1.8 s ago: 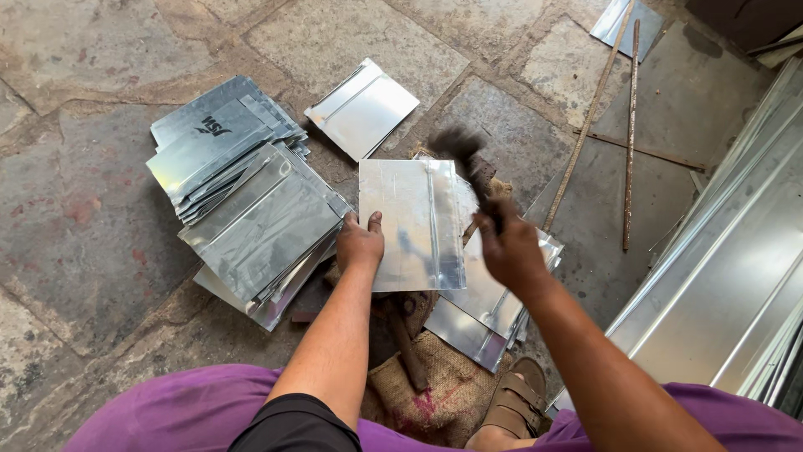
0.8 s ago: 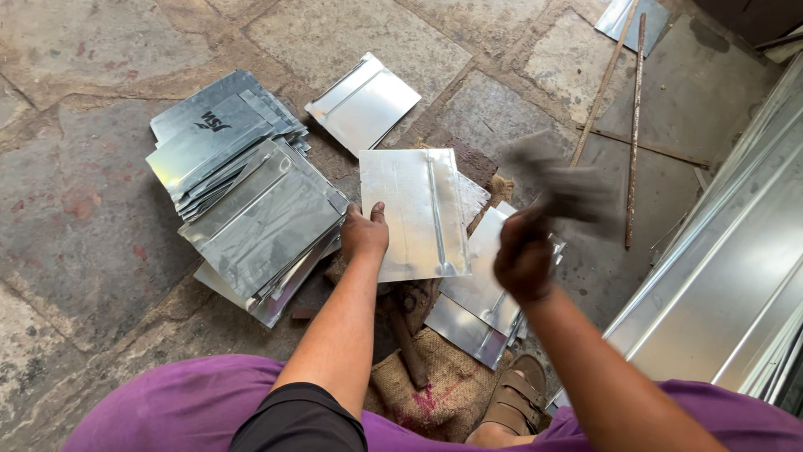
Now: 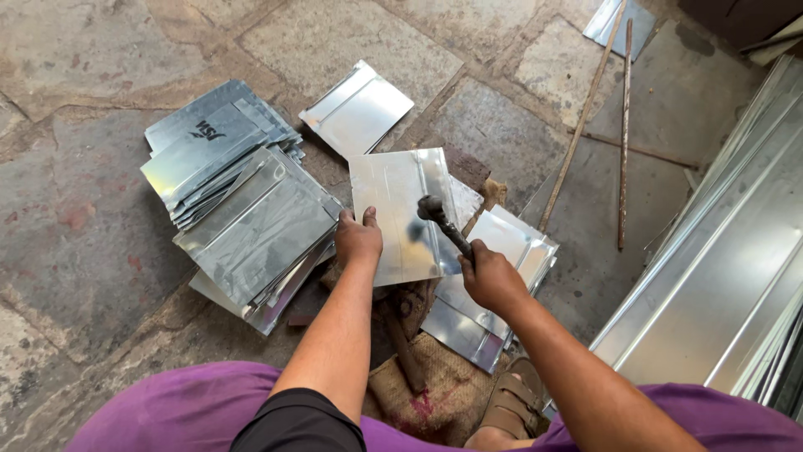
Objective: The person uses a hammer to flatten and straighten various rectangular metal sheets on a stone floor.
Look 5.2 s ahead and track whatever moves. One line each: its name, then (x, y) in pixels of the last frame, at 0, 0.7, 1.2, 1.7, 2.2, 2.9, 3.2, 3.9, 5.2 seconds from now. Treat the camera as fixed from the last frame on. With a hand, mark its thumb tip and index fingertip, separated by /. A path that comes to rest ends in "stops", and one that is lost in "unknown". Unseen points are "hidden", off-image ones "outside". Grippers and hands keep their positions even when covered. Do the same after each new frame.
hammer: (449, 229) (450, 217) (512, 223) (635, 171) (502, 167) (525, 161) (459, 234) (454, 247) (717, 159)
ridged metal sheet with a black stamp on one side: (404, 217) (402, 213) (403, 210) (402, 208) (401, 204) (394, 203) (393, 202) (385, 201) (413, 214)
left hand: (372, 206)/(353, 214) (368, 204)/(350, 214) (368, 205)/(353, 214) (365, 203)/(349, 212) (366, 201)/(352, 212) (358, 202)/(343, 211) (357, 202)/(344, 211) (350, 200)/(337, 210) (359, 210)/(351, 221)
right hand: (466, 250)/(472, 249) (466, 245)/(472, 246) (491, 240)/(494, 236) (549, 216)/(550, 219) (502, 222)/(504, 219) (510, 222)/(514, 215) (472, 257)/(477, 253) (468, 275)/(475, 278) (671, 192)/(653, 204)

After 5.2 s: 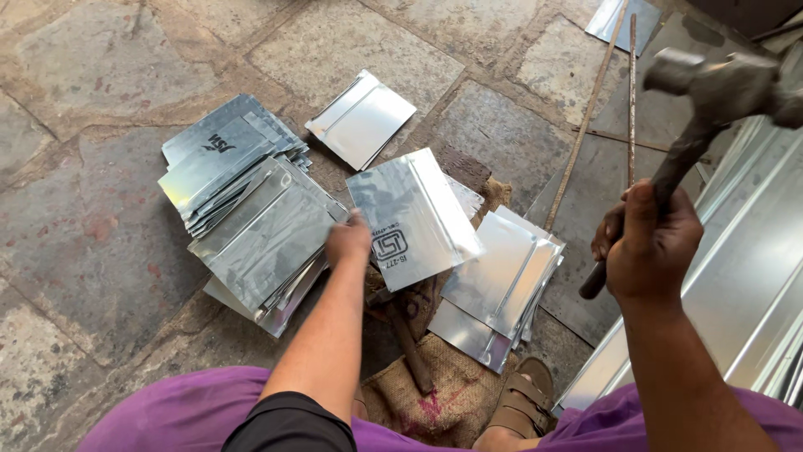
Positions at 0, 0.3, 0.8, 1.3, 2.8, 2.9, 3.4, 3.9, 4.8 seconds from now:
hammer: (688, 151) (658, 149) (452, 249) (482, 236) (498, 169) (577, 147) (483, 168) (462, 208) (586, 166)
ridged metal sheet with a black stamp on one side: (413, 218) (396, 209) (387, 208) (391, 207) (397, 220) (397, 220) (400, 227) (401, 229) (406, 232)
left hand: (359, 216)/(353, 227) (357, 208)/(348, 221) (366, 207)/(337, 216) (368, 209)/(342, 219) (373, 217)/(347, 225) (374, 218)/(347, 226) (376, 223)/(348, 229) stops
right hand: (645, 184)/(633, 197) (622, 203)/(621, 197) (471, 272)/(474, 251) (478, 265)/(479, 243) (498, 221)/(507, 197) (535, 222)/(558, 190) (495, 219)/(506, 192) (474, 239)/(477, 224) (522, 212)/(534, 189)

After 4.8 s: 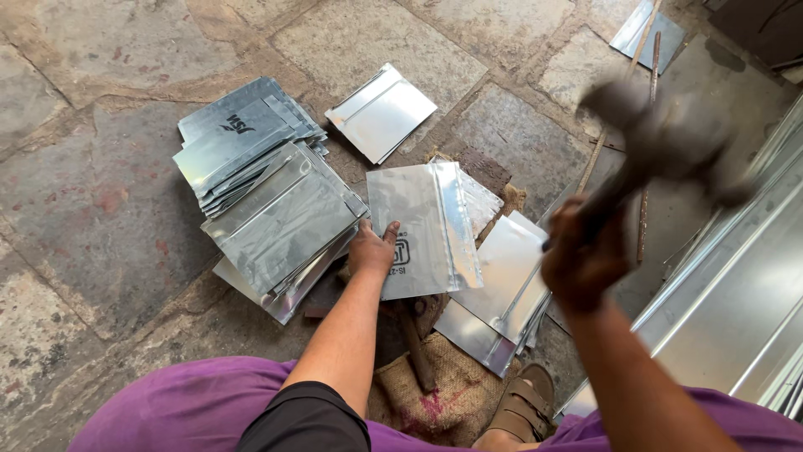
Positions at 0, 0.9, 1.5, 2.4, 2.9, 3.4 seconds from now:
hammer: (627, 178) (471, 206) (474, 195) (540, 167) (528, 149) (464, 203)
ridged metal sheet with a black stamp on one side: (423, 230) (422, 239) (423, 238) (424, 244) stops
right hand: (554, 220)/(568, 198) (487, 239)/(490, 219) (488, 232)/(493, 209) (512, 209)/(532, 179) (510, 198)/(523, 171) (477, 231)/(481, 206)

